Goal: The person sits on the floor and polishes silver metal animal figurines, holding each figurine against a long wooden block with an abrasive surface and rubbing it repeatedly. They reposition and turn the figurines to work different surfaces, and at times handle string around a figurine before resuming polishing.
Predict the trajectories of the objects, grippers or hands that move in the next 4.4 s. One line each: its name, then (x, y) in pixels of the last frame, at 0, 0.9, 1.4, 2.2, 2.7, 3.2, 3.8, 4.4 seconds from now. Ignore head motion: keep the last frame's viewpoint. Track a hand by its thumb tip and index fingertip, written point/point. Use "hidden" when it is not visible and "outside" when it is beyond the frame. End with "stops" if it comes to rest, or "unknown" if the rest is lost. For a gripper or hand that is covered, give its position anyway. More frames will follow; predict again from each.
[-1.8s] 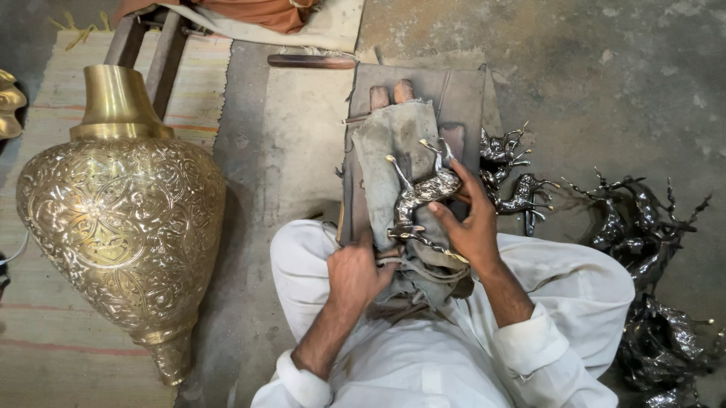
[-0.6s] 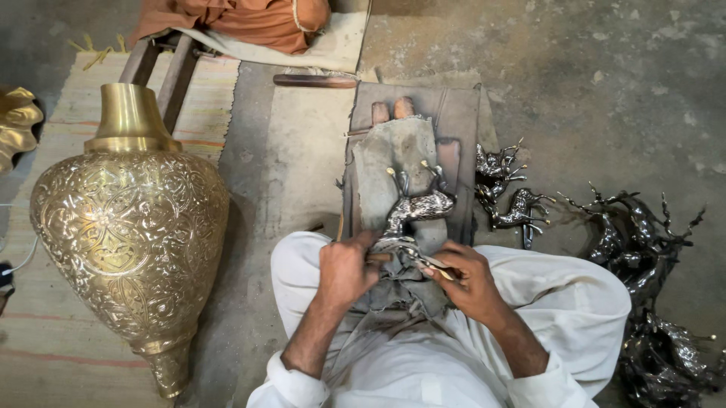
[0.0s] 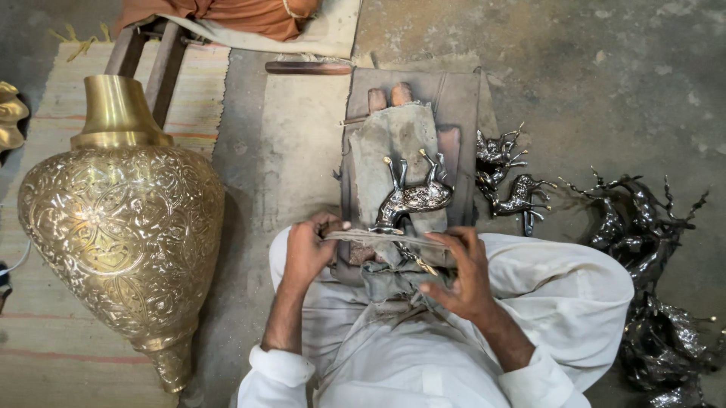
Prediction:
grey string: (386, 237) (383, 231) (374, 222) (362, 220) (369, 219) (403, 241) stops
small wooden-handled chisel: hidden hidden hidden hidden hidden (296, 199) (394, 191) hidden
long dark wooden block: hidden hidden hidden hidden hidden hidden (504, 229) (557, 213)
left hand: (342, 229)/(340, 222) (387, 199)/(387, 165) (363, 191)/(359, 186) (362, 182)/(359, 166) (356, 184)/(354, 173) (311, 197)/(301, 185) (416, 197)/(414, 179) (406, 205)/(431, 189)
right hand: (422, 280)/(431, 236) (427, 263)/(428, 228) (435, 253)/(435, 224) (440, 254)/(440, 228) (465, 258)/(448, 221) (462, 253)/(463, 234) (492, 194)/(478, 200) (545, 233)/(558, 201)

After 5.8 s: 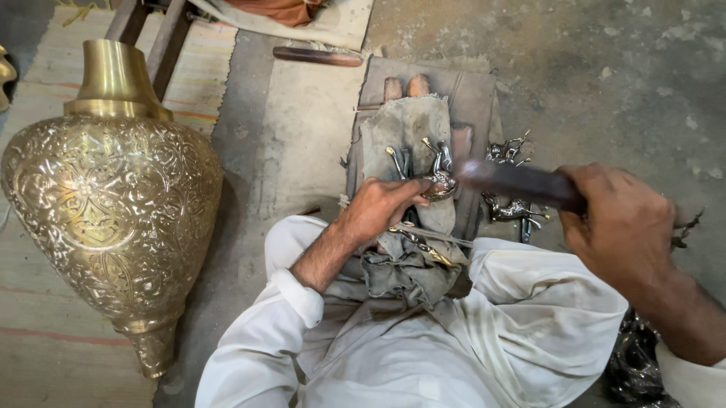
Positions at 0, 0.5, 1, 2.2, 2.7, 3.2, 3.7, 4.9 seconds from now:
small wooden-handled chisel: (422, 186) (424, 184) (423, 179) (413, 185) (411, 176) (407, 175) (407, 178) (370, 176)
long dark wooden block: (556, 190) (551, 177) (561, 176) (554, 167) (549, 150) (539, 142) (525, 137) (537, 170)
left hand: (408, 201)/(427, 185) (408, 198)/(423, 180) (410, 195)/(417, 178) (407, 200)/(411, 180) (411, 195)/(404, 177) (411, 196)/(402, 179) (408, 199)/(400, 183) (388, 195)/(375, 186)
right hand: (567, 209)/(564, 175) (565, 207)/(557, 171) (560, 193)/(548, 155) (541, 180)/(525, 140) (535, 170)/(521, 129) (530, 159)/(519, 120) (520, 158)/(514, 126) (521, 191)/(513, 156)

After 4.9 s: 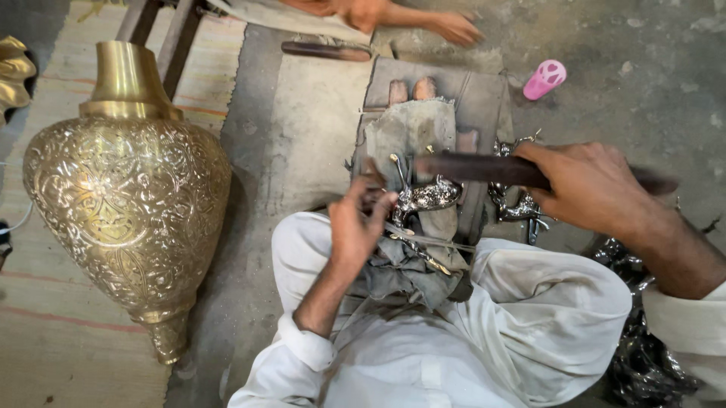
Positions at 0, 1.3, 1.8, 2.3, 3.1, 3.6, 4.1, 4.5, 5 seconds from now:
small wooden-handled chisel: (375, 176) (410, 178) (414, 183) (371, 208) (338, 183) (417, 186) (421, 187) (422, 192) (426, 195)
long dark wooden block: (544, 173) (530, 147) (535, 151) (443, 241) (484, 239) (495, 205) (525, 168) (537, 183) (539, 173)
left hand: (393, 195)/(380, 185) (416, 205)/(402, 189) (416, 207)/(406, 187) (369, 235)/(363, 214) (359, 205)/(347, 191) (417, 211)/(413, 185) (419, 212)/(416, 190) stops
right hand: (527, 194)/(520, 158) (530, 170)/(513, 139) (533, 175)/(518, 138) (433, 272)/(449, 249) (464, 255)/(469, 249) (482, 231)/(491, 209) (523, 188)/(527, 158) (528, 194)/(531, 165) (531, 200)/(533, 170)

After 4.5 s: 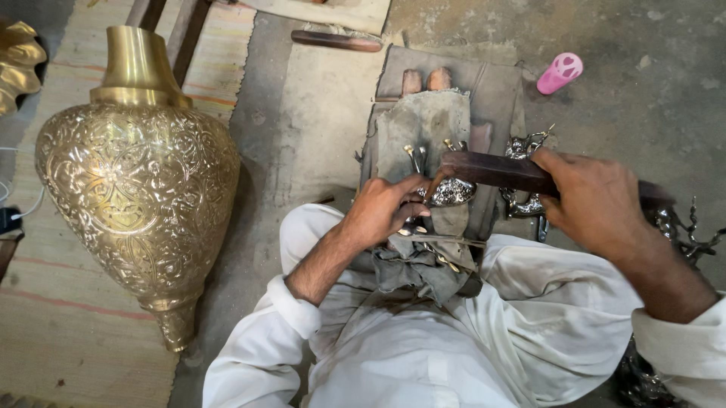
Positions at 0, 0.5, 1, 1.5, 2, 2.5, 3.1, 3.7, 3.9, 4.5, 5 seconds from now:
small wooden-handled chisel: (432, 186) (436, 189) (438, 190) (437, 191) (421, 182) (433, 197) (434, 192) (425, 194) (424, 192) (447, 184) (445, 201)
long dark wooden block: (550, 179) (553, 169) (556, 159) (550, 173) (530, 197) (549, 188) (550, 177) (558, 188) (559, 191) (526, 206) (583, 221)
left hand: (428, 210)/(426, 186) (427, 211)/(431, 186) (427, 213)/(435, 187) (424, 215)/(431, 190) (420, 209)/(423, 178) (427, 216)/(428, 191) (423, 215)/(427, 189) (415, 212)/(422, 189) (409, 208)/(418, 187) (439, 200)/(451, 178) (427, 204)/(447, 195)
right hand: (540, 190)/(545, 161) (543, 196)/(546, 165) (545, 196)/(553, 171) (548, 202)/(550, 173) (538, 215)/(537, 188) (544, 199)/(542, 170) (548, 204)/(552, 178) (549, 201)/(547, 172) (547, 207)/(547, 176) (515, 231)/(534, 211) (573, 219)/(574, 199)

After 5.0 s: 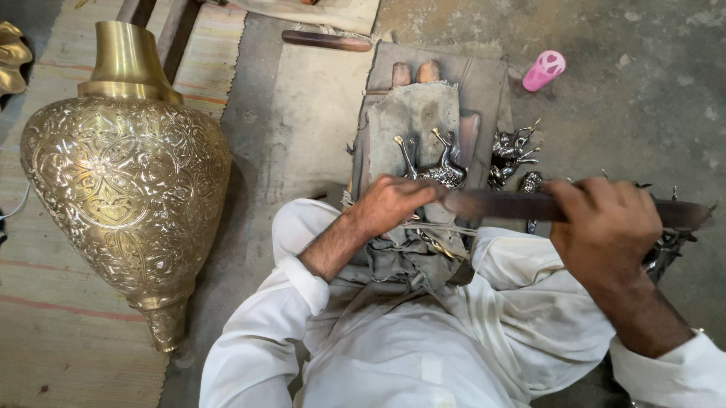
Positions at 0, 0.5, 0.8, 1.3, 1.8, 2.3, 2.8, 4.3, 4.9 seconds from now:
small wooden-handled chisel: (436, 194) (437, 188) (429, 184) (429, 181) (428, 178) (431, 173) (372, 165) (412, 174) (407, 167)
long dark wooden block: (569, 209) (569, 196) (574, 187) (568, 177) (573, 174) (573, 167) (537, 179) (530, 147) (531, 132)
left hand: (418, 197)/(438, 188) (415, 194)/(436, 179) (413, 189)/(434, 176) (416, 189)/(430, 176) (422, 189)/(428, 171) (427, 190)/(428, 167) (390, 187)/(379, 165) (413, 188)/(411, 172) (411, 186)/(404, 166)
right hand: (560, 207)/(561, 186) (566, 209)/(555, 176) (566, 197)/(552, 164) (566, 193)/(554, 157) (559, 190)/(549, 154) (559, 179)/(551, 148) (518, 205)/(532, 185) (522, 162)/(512, 128) (520, 153)/(510, 120)

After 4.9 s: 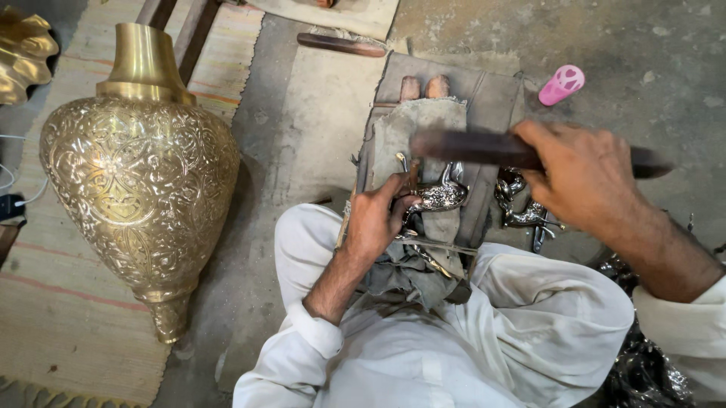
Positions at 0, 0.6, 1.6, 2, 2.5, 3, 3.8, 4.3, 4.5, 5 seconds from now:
small wooden-handled chisel: (412, 178) (408, 176) (407, 176) (410, 179) (405, 184) (404, 188) (402, 166) (412, 175) (426, 172) (395, 181)
long dark wooden block: (539, 153) (538, 140) (519, 126) (532, 127) (539, 134) (538, 142) (505, 199) (463, 260) (501, 245) (523, 223)
left hand: (415, 197)/(409, 177) (415, 196)/(404, 179) (417, 197)/(403, 182) (418, 199)/(403, 187) (417, 205)/(402, 190) (414, 210)/(400, 190) (407, 195)/(410, 172) (407, 195)/(411, 170) (405, 192)/(419, 166) (391, 207)/(392, 188)
right hand: (527, 173)/(518, 139) (522, 156)/(501, 126) (514, 150)/(502, 118) (522, 145)/(506, 109) (525, 155)/(512, 121) (522, 162)/(508, 133) (495, 224)/(507, 208) (446, 275)/(462, 269) (483, 254)/(496, 243) (484, 226)/(492, 223)

